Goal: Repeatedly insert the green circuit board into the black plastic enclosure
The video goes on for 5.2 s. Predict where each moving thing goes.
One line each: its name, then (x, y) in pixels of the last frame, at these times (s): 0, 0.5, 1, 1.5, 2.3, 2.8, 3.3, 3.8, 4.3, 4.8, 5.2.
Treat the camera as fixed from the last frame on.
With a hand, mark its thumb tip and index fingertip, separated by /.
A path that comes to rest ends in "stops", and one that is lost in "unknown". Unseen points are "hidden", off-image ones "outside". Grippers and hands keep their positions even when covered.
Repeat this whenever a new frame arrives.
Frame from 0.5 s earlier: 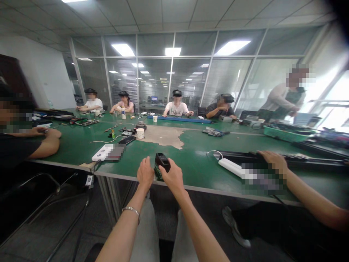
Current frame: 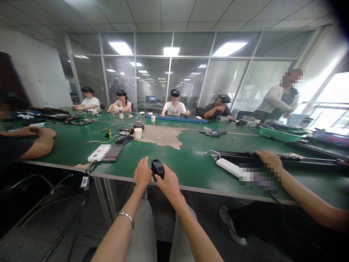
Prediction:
black plastic enclosure: (158, 168) (159, 167) (171, 164) (172, 167) (157, 164) (157, 168) (163, 158) (170, 165) (169, 166) (163, 160) (156, 165)
left hand: (147, 166)/(147, 157) (157, 182)/(150, 155) (162, 182)/(151, 155) (162, 180)/(150, 155) (148, 168)/(142, 152) (153, 163)/(146, 155) (160, 178)/(147, 154) (163, 182)/(150, 155) (160, 175)/(146, 154) (142, 157)/(137, 152) (144, 157)/(139, 152)
right hand: (158, 175)/(163, 166) (158, 171)/(163, 162) (171, 168)/(175, 160) (171, 171)/(179, 162) (157, 170)/(162, 160) (157, 174)/(164, 164) (163, 162)/(169, 154) (172, 168)/(176, 161) (170, 170)/(176, 162) (165, 163)/(170, 158) (157, 169)/(162, 160)

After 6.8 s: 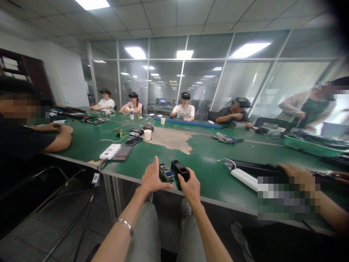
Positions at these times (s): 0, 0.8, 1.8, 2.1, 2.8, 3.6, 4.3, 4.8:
black plastic enclosure: (180, 171) (180, 166) (164, 171) (166, 173) (170, 161) (178, 169) (168, 167) (166, 174)
left hand: (171, 187)/(157, 157) (161, 166)/(149, 155) (155, 161)/(149, 155) (156, 159)/(150, 154) (167, 185)/(154, 157) (169, 188)/(156, 157) (168, 189)/(155, 157) (167, 190)/(157, 158)
right hand: (181, 175)/(186, 168) (181, 169)/(186, 164) (166, 176)/(170, 167) (166, 177)/(174, 166) (171, 165)/(175, 159) (179, 173)/(186, 166) (169, 171)/(174, 163) (168, 178)/(171, 169)

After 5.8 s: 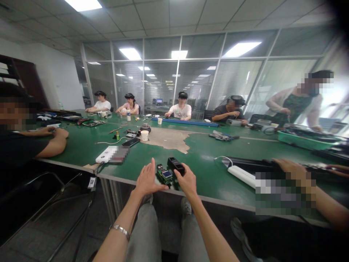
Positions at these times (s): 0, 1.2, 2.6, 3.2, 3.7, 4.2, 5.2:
black plastic enclosure: (176, 167) (174, 163) (164, 174) (173, 163) (176, 169) (176, 169) (164, 173)
left hand: (167, 189)/(154, 159) (151, 164)/(144, 156) (150, 166)/(146, 156) stops
right hand: (177, 170)/(181, 163) (178, 167)/(182, 162) (165, 178)/(173, 167) (174, 166)/(177, 162) (177, 172)/(185, 165) (178, 173)/(183, 166) (167, 177)/(169, 166)

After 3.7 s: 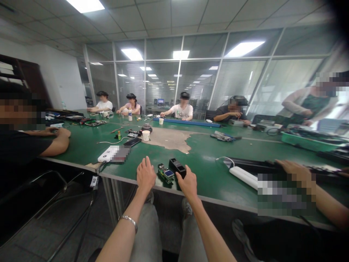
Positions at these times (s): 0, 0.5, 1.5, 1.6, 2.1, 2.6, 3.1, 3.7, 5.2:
black plastic enclosure: (177, 169) (178, 169) (165, 173) (165, 173) (166, 174) (169, 161) (177, 169) (176, 168) (166, 174)
left hand: (151, 166)/(148, 157) (151, 166)/(148, 158) (151, 166)/(149, 158) (151, 166)/(149, 158) (151, 167)/(150, 160) (151, 167)/(150, 160) (152, 172)/(153, 157) (168, 191)/(156, 158) unknown
right hand: (179, 172)/(186, 165) (180, 173)/(184, 167) (168, 176)/(170, 166) (168, 178)/(170, 168) (167, 178)/(174, 169) (173, 165)/(176, 160) (179, 171)/(183, 165) (178, 173)/(182, 164) (167, 177)/(172, 166)

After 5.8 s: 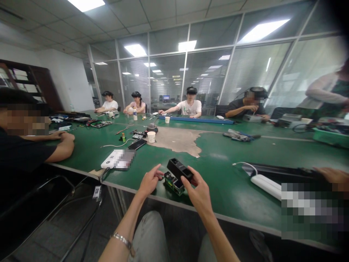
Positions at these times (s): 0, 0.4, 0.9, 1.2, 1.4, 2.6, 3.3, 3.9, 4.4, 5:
black plastic enclosure: (179, 171) (186, 174) (187, 175) (189, 172) (183, 171) (176, 184) (178, 174) (192, 175) stops
left hand: (156, 179)/(161, 165) (156, 178)/(162, 165) (157, 179)/(163, 166) (156, 180)/(163, 167) (156, 180)/(163, 167) (157, 183)/(166, 168) (158, 181)/(165, 166) (162, 184)/(165, 164) (182, 200)/(168, 161) (184, 194)/(165, 161)
right hand: (184, 178)/(187, 168) (190, 177)/(192, 168) (190, 180)/(195, 170) (193, 177)/(197, 170) (188, 176)/(191, 168) (180, 192)/(183, 175) (181, 182)/(187, 171) (194, 179)/(199, 171) (194, 182)/(200, 171) (195, 180)/(200, 172)

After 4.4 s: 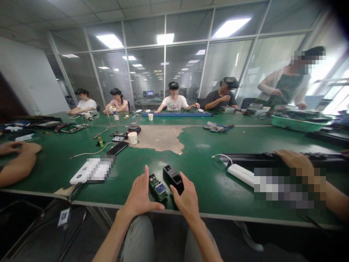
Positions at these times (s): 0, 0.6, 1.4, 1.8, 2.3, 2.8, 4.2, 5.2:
black plastic enclosure: (173, 179) (174, 178) (156, 180) (156, 186) (156, 190) (165, 170) (157, 180) (156, 183)
left hand: (163, 207)/(146, 167) (165, 201)/(143, 168) (147, 181)/(137, 167) (147, 180)/(139, 167) (143, 178)/(139, 167) (151, 186)/(141, 168) (145, 183)/(136, 166) (144, 179)/(138, 167)
right hand: (175, 185)/(180, 172) (175, 183)/(181, 173) (159, 188)/(162, 173) (160, 194)/(161, 178) (161, 199)/(162, 182) (167, 181)/(173, 167) (160, 187)/(164, 174) (158, 190)/(161, 176)

